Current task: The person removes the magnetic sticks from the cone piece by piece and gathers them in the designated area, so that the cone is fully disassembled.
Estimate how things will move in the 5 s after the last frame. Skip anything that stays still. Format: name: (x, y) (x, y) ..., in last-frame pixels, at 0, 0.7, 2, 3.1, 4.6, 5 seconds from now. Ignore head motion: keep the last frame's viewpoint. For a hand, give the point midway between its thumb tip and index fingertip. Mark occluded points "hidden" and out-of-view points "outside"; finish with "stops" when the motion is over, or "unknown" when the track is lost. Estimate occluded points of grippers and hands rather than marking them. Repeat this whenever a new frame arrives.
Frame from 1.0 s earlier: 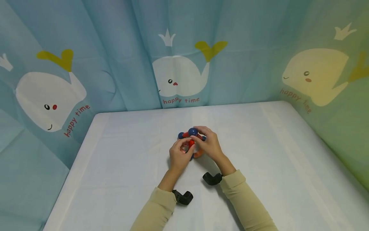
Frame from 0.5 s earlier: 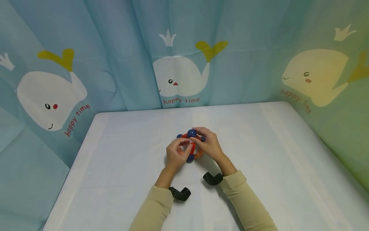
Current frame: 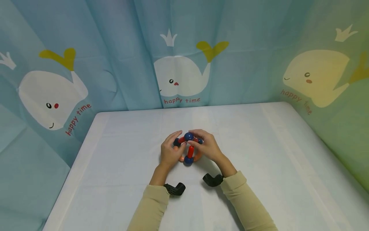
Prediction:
blue magnetic ball: (189, 137) (188, 137) (193, 131) (199, 125) (210, 129) (210, 128)
left hand: (191, 137) (191, 139) (197, 135) (201, 136) (193, 132) (191, 151)
right hand: (196, 137) (194, 138) (200, 132) (206, 126) (221, 125) (219, 131)

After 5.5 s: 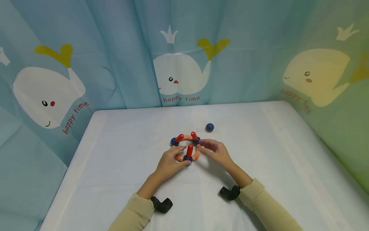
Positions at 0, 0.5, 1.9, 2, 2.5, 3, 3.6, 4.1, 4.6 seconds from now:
short red magnetic stick: (190, 151) (190, 150) (202, 144) (205, 143) (214, 143) stops
left hand: (195, 154) (197, 157) (198, 157) (198, 158) (198, 158) (198, 158) (198, 158) (198, 157) (191, 148)
right hand: (206, 145) (197, 149) (209, 142) (212, 141) (221, 141) (221, 139) (221, 140) (226, 136) (206, 143)

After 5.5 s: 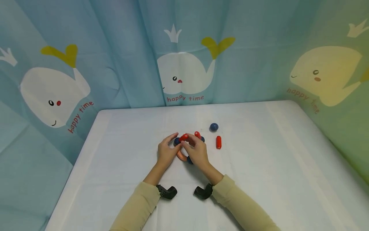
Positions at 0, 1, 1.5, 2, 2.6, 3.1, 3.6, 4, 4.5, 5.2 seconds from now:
short red magnetic stick: (184, 138) (185, 134) (203, 132) (223, 132) (226, 143) (224, 143) stops
left hand: (187, 138) (188, 140) (188, 139) (188, 140) (188, 139) (188, 139) (188, 139) (188, 139) (197, 135) (208, 142)
right hand: (190, 139) (192, 133) (211, 130) (231, 131) (235, 141) (232, 140) (231, 140) (231, 139) (231, 132) (215, 136)

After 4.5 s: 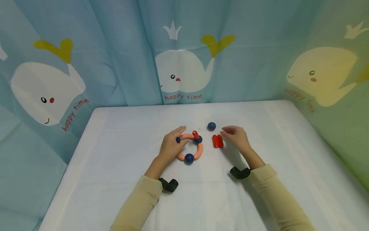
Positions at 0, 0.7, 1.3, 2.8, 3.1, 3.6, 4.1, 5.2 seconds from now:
short red magnetic stick: (195, 135) (195, 135) (195, 137) (222, 133) (227, 136) (228, 142) stops
left hand: (195, 134) (206, 141) stops
right hand: (229, 131) (213, 135) (201, 138) (229, 132) (234, 134) (235, 141) stops

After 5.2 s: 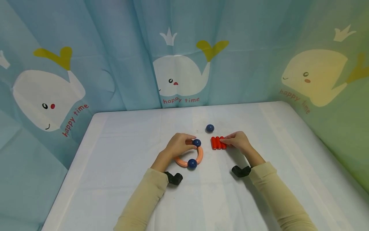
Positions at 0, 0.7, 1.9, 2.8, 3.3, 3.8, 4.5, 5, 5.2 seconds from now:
blue magnetic ball: (192, 164) (192, 164) (192, 163) (194, 155) stops
blue magnetic ball: (197, 142) (196, 143) (192, 142) (185, 137) stops
curved peach magnetic stick: (180, 162) (183, 164) (183, 166) (184, 167) (181, 165) (180, 165) (190, 165) (211, 152) (221, 148)
curved peach magnetic stick: hidden (184, 141) (181, 143) (175, 142) stops
curved peach magnetic stick: (201, 154) (201, 154) (197, 149) (193, 143) stops
left hand: (203, 143) (193, 164) (194, 167) (194, 169) (188, 154) (183, 154) stops
right hand: (230, 141) (223, 143) (197, 164) (200, 155) (194, 160) (191, 168) (201, 168) (222, 157) (231, 152)

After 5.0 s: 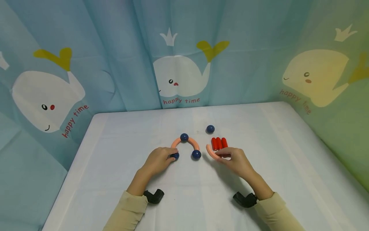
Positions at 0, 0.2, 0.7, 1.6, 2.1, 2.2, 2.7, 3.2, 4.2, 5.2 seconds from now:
blue magnetic ball: (196, 155) (196, 155) (196, 155) (196, 155) (197, 154) (197, 154) (199, 153) (199, 152) (190, 144) (189, 144)
blue magnetic ball: (175, 155) (175, 155) (175, 156) (175, 156) (176, 157) (177, 158) (180, 164) (180, 164) (186, 164) (217, 135)
blue magnetic ball: (184, 137) (184, 137) (184, 137) (184, 137) (183, 138) (182, 138) (179, 142) (179, 143) (168, 143) (167, 143)
curved peach magnetic stick: (212, 153) (221, 149) (233, 145) (230, 144) (228, 144) (228, 144) (228, 144) (228, 144) (228, 144) hidden
curved peach magnetic stick: (176, 142) (176, 142) (176, 142) (176, 142) (175, 144) (175, 144) (174, 149) (174, 149) (169, 154) (169, 154)
curved peach magnetic stick: (194, 144) (194, 144) (194, 144) (194, 144) (194, 143) (193, 143) (191, 144) (191, 144) (179, 139) (179, 140)
right hand: (223, 158) (232, 153) (242, 147) (239, 147) (237, 145) (238, 144) (208, 155) (187, 164) (191, 163) (223, 134)

